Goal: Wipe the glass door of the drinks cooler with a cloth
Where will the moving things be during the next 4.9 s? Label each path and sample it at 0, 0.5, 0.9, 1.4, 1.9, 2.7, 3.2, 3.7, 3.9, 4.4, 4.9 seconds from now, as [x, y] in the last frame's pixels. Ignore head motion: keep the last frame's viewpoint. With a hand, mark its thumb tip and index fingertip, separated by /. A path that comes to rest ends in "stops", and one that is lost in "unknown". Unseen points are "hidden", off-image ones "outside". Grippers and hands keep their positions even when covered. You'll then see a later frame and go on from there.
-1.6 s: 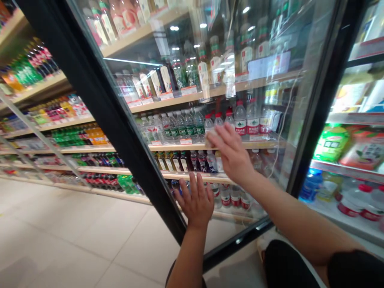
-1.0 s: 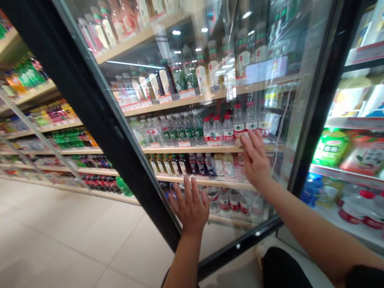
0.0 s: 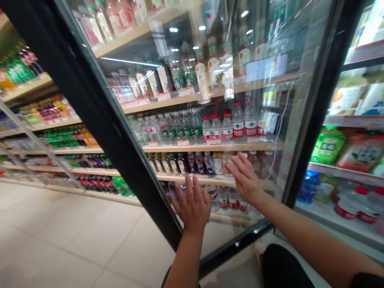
small beige cloth: [229, 166] [205, 162] [195, 161] [217, 141] [248, 133] [267, 136] [272, 143] [277, 148] [265, 147] [212, 160] [191, 163]
black-framed glass cooler door: [203, 118] [201, 120] [205, 120] [202, 119] [203, 117] [205, 118] [211, 120] [214, 121] stops
right hand: [238, 168]/[232, 158] [216, 170]/[205, 160] [208, 166]/[193, 156] [226, 156]/[215, 144] [250, 149]/[247, 136] [267, 146]/[268, 132] unknown

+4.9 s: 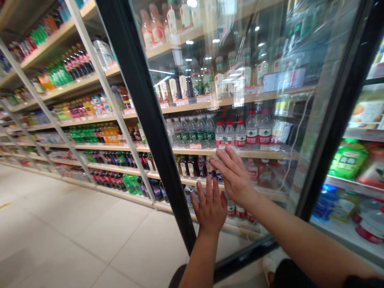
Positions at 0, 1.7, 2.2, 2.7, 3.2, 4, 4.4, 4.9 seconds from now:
small beige cloth: [214, 162] hidden [243, 140] [213, 163] [205, 164] [215, 150] [228, 157] [271, 131]
black-framed glass cooler door: [236, 126] [227, 122] [233, 127] [235, 127] [234, 127] [221, 123] [217, 123] [214, 121]
left hand: [220, 192]/[215, 180] [220, 192]/[217, 180] [221, 195]/[214, 183] [218, 195]/[210, 184] [217, 193]/[210, 182] [215, 189]/[208, 178] [214, 186]/[206, 175] [213, 186]/[203, 174]

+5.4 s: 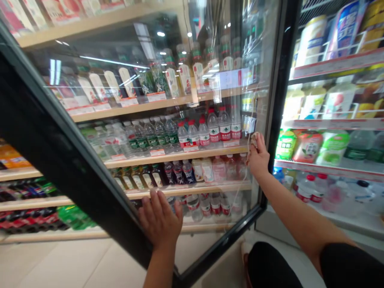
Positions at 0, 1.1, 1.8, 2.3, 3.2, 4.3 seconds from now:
small beige cloth: [253, 143] [220, 178] [180, 184] [174, 205] [156, 200] [184, 212]
black-framed glass cooler door: [171, 128] [172, 128] [180, 127] stops
left hand: [177, 202]/[161, 194] [177, 203]/[161, 197] [177, 209]/[163, 203] [200, 220]/[186, 210] [182, 208]/[176, 198] [187, 219]/[192, 204]
right hand: [252, 149]/[257, 137] [225, 184]/[224, 171] [192, 197]/[180, 188] [208, 185]/[207, 167] [209, 181]/[207, 166] [211, 181]/[210, 167]

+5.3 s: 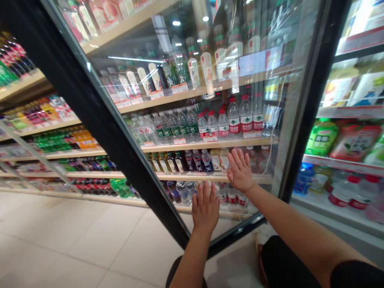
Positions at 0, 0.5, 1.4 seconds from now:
small beige cloth: [206, 188] [208, 188] [211, 203]
left hand: [215, 194]/[212, 182] [228, 206]/[216, 188] [195, 187]/[188, 176]
right hand: [229, 168]/[227, 154] [228, 181]/[225, 168] [220, 205]/[207, 203]

